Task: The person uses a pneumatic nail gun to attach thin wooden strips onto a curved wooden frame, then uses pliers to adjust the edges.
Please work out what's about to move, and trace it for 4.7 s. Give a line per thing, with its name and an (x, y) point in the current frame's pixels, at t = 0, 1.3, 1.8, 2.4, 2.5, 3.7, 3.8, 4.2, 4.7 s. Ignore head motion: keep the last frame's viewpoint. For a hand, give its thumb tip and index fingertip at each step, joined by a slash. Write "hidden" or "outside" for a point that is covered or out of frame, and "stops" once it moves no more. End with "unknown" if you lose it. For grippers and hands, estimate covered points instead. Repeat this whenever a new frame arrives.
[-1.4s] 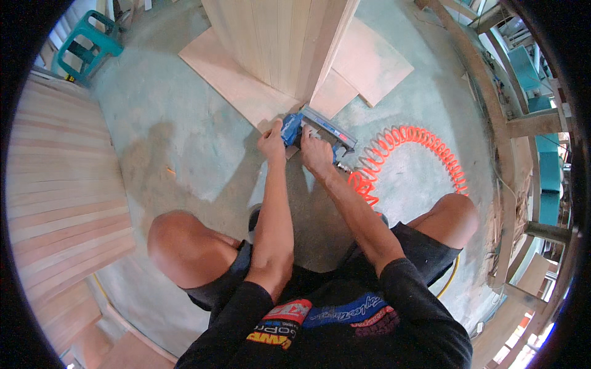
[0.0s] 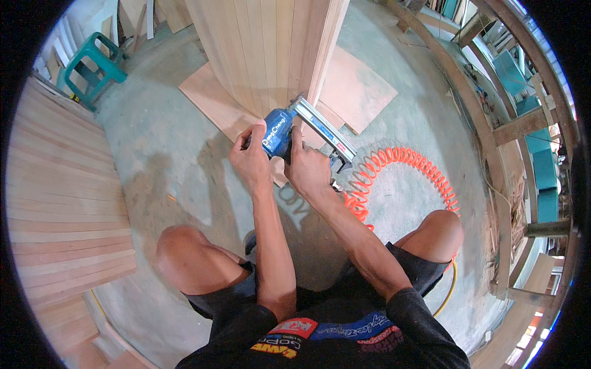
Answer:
blue pneumatic nail gun: (295, 134) (294, 102) (312, 125) (358, 108) (356, 107) (328, 148) (325, 147) (319, 148) (342, 160)
left hand: (258, 122)/(258, 127) (255, 82)/(252, 92) (252, 96)/(270, 106) (304, 8)/(282, 18) (306, 8)/(283, 18) (299, 66)/(278, 73) (301, 67)/(280, 73) (303, 68)/(281, 75) (297, 41)/(278, 52)
right hand: (291, 161)/(298, 128) (290, 139)/(305, 100) (311, 147)/(327, 124) (357, 98)/(345, 107) (356, 98)/(343, 106) (330, 138)/(323, 145) (326, 136)/(320, 144) (321, 137)/(312, 143) (345, 147)/(337, 152)

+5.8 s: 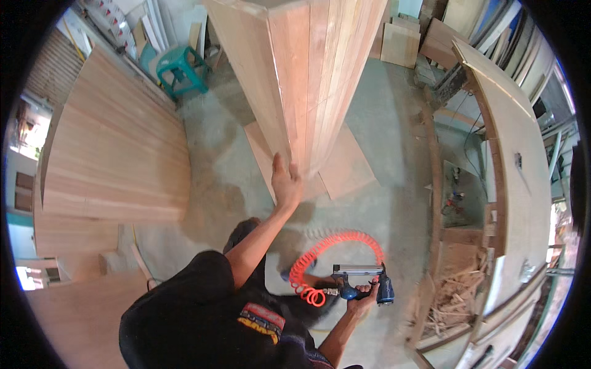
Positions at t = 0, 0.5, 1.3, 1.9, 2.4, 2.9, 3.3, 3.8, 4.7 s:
blue pneumatic nail gun: (369, 286) (412, 321) (468, 249) (533, 201) (521, 199) (515, 184) (514, 186) (513, 189) (513, 192)
left hand: (295, 161)/(279, 151) (294, 137)/(285, 138) (267, 37)/(250, 53) (240, 27)/(241, 63) (309, 262)/(300, 265) (345, 290)/(343, 294) (271, 113)/(236, 127) (263, 39)/(241, 54) (368, 273)/(362, 280)
right hand: (380, 285)/(375, 281) (428, 321)/(422, 319) (480, 241)/(475, 243) (534, 192)/(532, 189) (503, 194)/(510, 193) (505, 187)/(512, 184) (504, 189)/(512, 185) (502, 195)/(511, 190) (505, 200)/(516, 192)

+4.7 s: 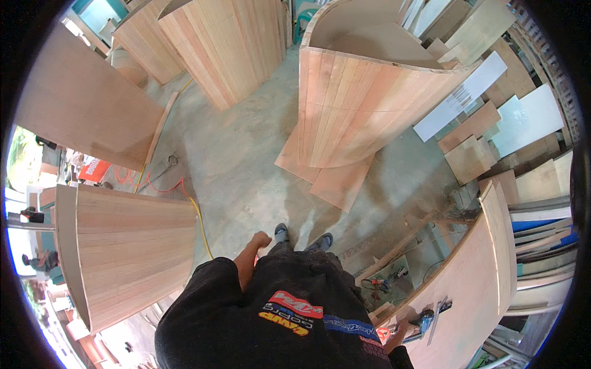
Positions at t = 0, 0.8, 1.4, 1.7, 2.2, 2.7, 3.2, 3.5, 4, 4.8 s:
blue and grey handled pliers: hidden hidden hidden hidden hidden hidden (344, 216) (302, 172) (283, 153) (310, 92)
left hand: (273, 240)/(267, 242) (269, 234)/(264, 236) (263, 217)/(259, 219) (311, 191)/(300, 194) (294, 202)/(289, 203) (254, 211)/(248, 212) (313, 200)/(307, 193) (321, 173)/(304, 170) (289, 158)/(282, 161) (270, 112)/(273, 116)
right hand: (409, 322)/(423, 328) (403, 322)/(413, 325) (373, 296)/(375, 296) (346, 293)/(341, 295) (375, 282)/(371, 288) (375, 293)/(375, 300) (345, 226)/(342, 228) (313, 187)/(311, 179) (284, 166)/(283, 162) (304, 104)/(302, 105)

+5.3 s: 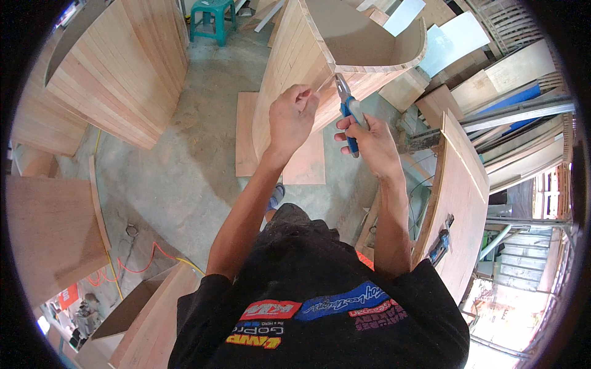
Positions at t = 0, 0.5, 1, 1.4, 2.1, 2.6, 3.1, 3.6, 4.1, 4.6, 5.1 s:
blue and grey handled pliers: (349, 108) (346, 107) (345, 106) (349, 135) (342, 110) (346, 109) (342, 105) (343, 105) (344, 106) (344, 108) (363, 143)
left hand: (314, 96)/(309, 88) (324, 96)/(327, 79) (326, 86)/(322, 69) (328, 86)/(323, 69) (321, 86)/(320, 67) (324, 87)/(318, 69) (328, 88)/(320, 67) (333, 89)/(331, 49) (323, 82)/(328, 55) (323, 83)/(327, 55) (319, 81)/(326, 54)
right hand: (349, 124)/(343, 126) (343, 126)/(340, 133) (344, 128)/(344, 137) (356, 163)/(357, 158) (350, 128)/(340, 125) (346, 125)/(340, 129) (341, 124)/(338, 135) (341, 124)/(337, 136) (339, 126)/(340, 137) (342, 137)/(345, 135) (366, 166)/(364, 164)

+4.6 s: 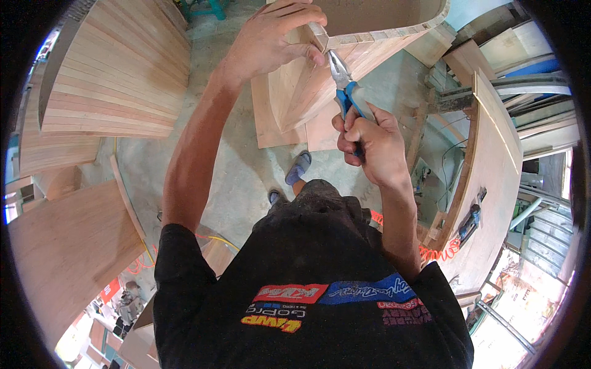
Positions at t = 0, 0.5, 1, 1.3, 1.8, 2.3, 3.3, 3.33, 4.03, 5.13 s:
blue pneumatic nail gun: (470, 221) (470, 221) (470, 221) (470, 221) (470, 221) (470, 221) (470, 221) (470, 221) (470, 221) (475, 190)
blue and grey handled pliers: (348, 92) (379, 132) (346, 95) (346, 95) (354, 108) (356, 176) hidden hidden hidden (472, 223)
left hand: (319, 59)/(318, 22) (313, 56)/(316, 21) (316, 61)/(318, 22) (315, 61)/(317, 21) (300, 53)/(314, 21) (302, 51)/(309, 16) (292, 54)/(267, 24) (289, 55)/(255, 30) (338, 35)/(292, 54) (299, 48)/(303, 17)
right hand: (349, 131)/(353, 127) (382, 163)/(380, 158) (350, 129)/(337, 121) (354, 130)/(341, 124) (356, 141)/(355, 137) (353, 196)/(354, 193) (462, 208)/(461, 214) (461, 205)/(460, 212) (458, 189)/(459, 198) (465, 188)/(466, 184)

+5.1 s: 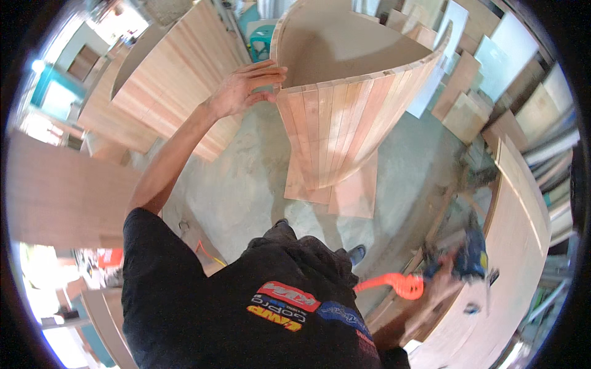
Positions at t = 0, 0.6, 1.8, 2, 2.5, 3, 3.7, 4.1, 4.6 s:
blue pneumatic nail gun: (462, 258) (308, 157) (304, 156) (304, 154) (385, 249) (409, 275) (409, 240) (407, 218) (491, 224)
left hand: (274, 100)/(283, 78) (281, 102)/(288, 80) (275, 95)/(285, 83) (275, 99)/(284, 82) (270, 111)/(263, 96) (284, 109)/(270, 105) (282, 121)/(261, 129) (286, 118)/(262, 127) (261, 87)/(262, 105)
right hand: (451, 257)/(455, 253) (293, 161)/(305, 155) (293, 165)/(304, 162) (294, 167)/(307, 157) (377, 245)/(378, 247) (402, 271)/(404, 274) (404, 222)/(406, 224) (403, 201)/(406, 203) (497, 215)/(492, 221)

